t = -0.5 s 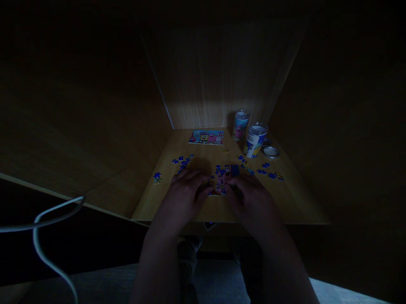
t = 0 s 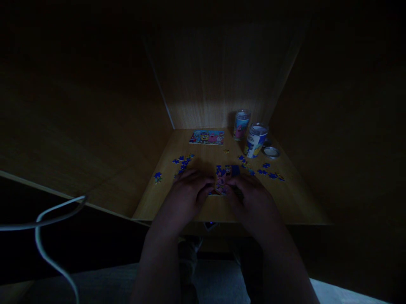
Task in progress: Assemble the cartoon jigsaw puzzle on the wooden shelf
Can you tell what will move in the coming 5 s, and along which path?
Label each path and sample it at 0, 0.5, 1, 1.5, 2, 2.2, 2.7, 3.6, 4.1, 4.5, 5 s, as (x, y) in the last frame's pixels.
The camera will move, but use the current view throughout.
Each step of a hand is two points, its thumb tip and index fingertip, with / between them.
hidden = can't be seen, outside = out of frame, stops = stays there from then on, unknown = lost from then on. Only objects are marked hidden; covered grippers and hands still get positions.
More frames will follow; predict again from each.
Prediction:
pink and yellow jigsaw piece: hidden hidden hidden hidden hidden hidden hidden hidden hidden (190, 188) (199, 186)
left hand: (213, 188)/(217, 185) (211, 188)/(210, 187) (213, 189)/(216, 188) (211, 189)/(213, 182) (212, 190)/(215, 186) (212, 190)/(214, 186) (211, 186)/(215, 185) (188, 188)/(190, 190) (187, 187)/(188, 191) (187, 188)/(188, 190) (195, 186)/(199, 188)

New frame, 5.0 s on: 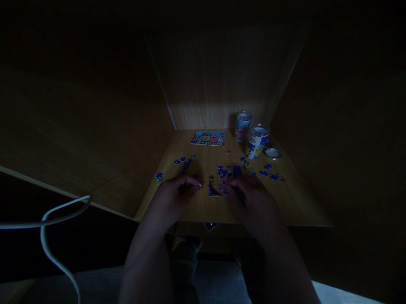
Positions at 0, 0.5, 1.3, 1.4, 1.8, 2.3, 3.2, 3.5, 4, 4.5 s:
pink and yellow jigsaw piece: (200, 187) (209, 179) (216, 177) (216, 178) (216, 178) (216, 178) (216, 180) stops
left hand: (196, 186)/(201, 188) (206, 181)/(211, 176) (210, 177)/(219, 176) (210, 177)/(219, 176) (211, 178)/(219, 177) (211, 177)/(220, 177) (207, 184)/(225, 182) (208, 185)/(225, 183) (202, 183)/(214, 180) (203, 184)/(217, 181)

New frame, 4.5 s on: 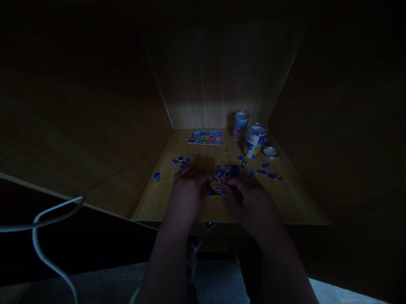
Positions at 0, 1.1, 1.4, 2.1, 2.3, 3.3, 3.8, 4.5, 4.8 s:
left hand: (201, 183)/(214, 180) (201, 183)/(214, 182) (197, 182)/(210, 176) (178, 177)/(176, 179) (178, 177)/(175, 178) unknown
right hand: (228, 188)/(225, 188) (228, 188)/(225, 188) (228, 189)/(224, 188) (228, 189)/(224, 188) (228, 188)/(225, 187) (229, 189)/(225, 187) (228, 188)/(224, 188) (281, 178)/(278, 174) (274, 177)/(271, 173)

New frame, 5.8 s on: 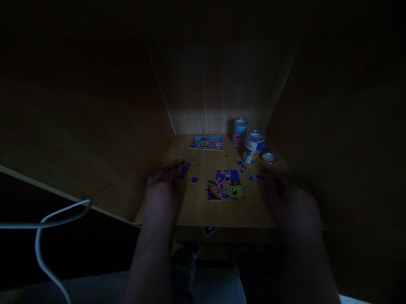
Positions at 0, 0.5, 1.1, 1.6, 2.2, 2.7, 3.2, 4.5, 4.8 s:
pale pink jigsaw piece: hidden hidden hidden (185, 184) (210, 184) (215, 186) (211, 183) (213, 185) (217, 189)
left hand: (169, 184)/(176, 171) (161, 185)/(169, 174) (177, 182)/(173, 184) (184, 184)/(182, 185) (207, 182)/(211, 181) (212, 185)/(218, 185) (207, 181)/(207, 183) (212, 184)/(214, 184) (214, 187)/(218, 188)

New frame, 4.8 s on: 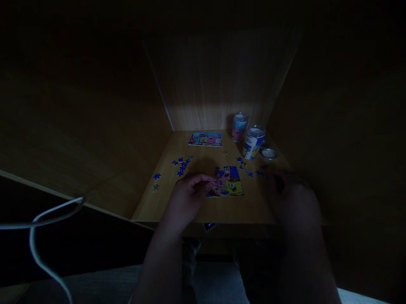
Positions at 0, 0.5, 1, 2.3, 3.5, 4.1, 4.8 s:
left hand: (212, 183)/(217, 184) (213, 183)/(219, 185) (212, 183)/(218, 184) (204, 193)/(221, 193) (203, 189)/(217, 191) (182, 181)/(189, 174) (218, 185)/(222, 175)
right hand: (271, 177)/(270, 176) (271, 177)/(270, 175) (271, 177)/(270, 176) (237, 187)/(234, 185) (246, 185)/(236, 181) (282, 180)/(280, 170) (281, 181)/(278, 171)

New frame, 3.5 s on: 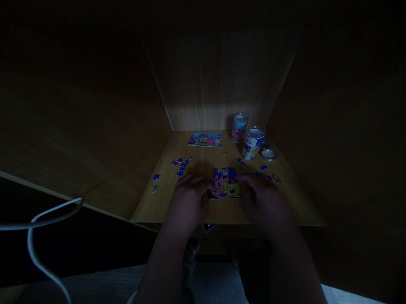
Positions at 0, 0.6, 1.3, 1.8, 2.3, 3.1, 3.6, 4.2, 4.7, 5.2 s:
left hand: (203, 189)/(216, 191) (181, 181)/(189, 175) (218, 186)/(222, 176) (209, 181)/(214, 174) (157, 186)/(162, 179) (173, 179)/(178, 173) (182, 178)/(183, 178) (186, 180)/(188, 182) (190, 182)/(196, 178) (191, 184)/(194, 185)
right hand: (245, 186)/(236, 181) (282, 180)/(280, 171) (281, 182)/(278, 171) (286, 186)/(285, 170) (280, 182)/(279, 175) (277, 183)/(277, 174) (272, 182)/(274, 172) (273, 181)/(274, 172) (272, 180)/(272, 175) (271, 181)/(271, 176)

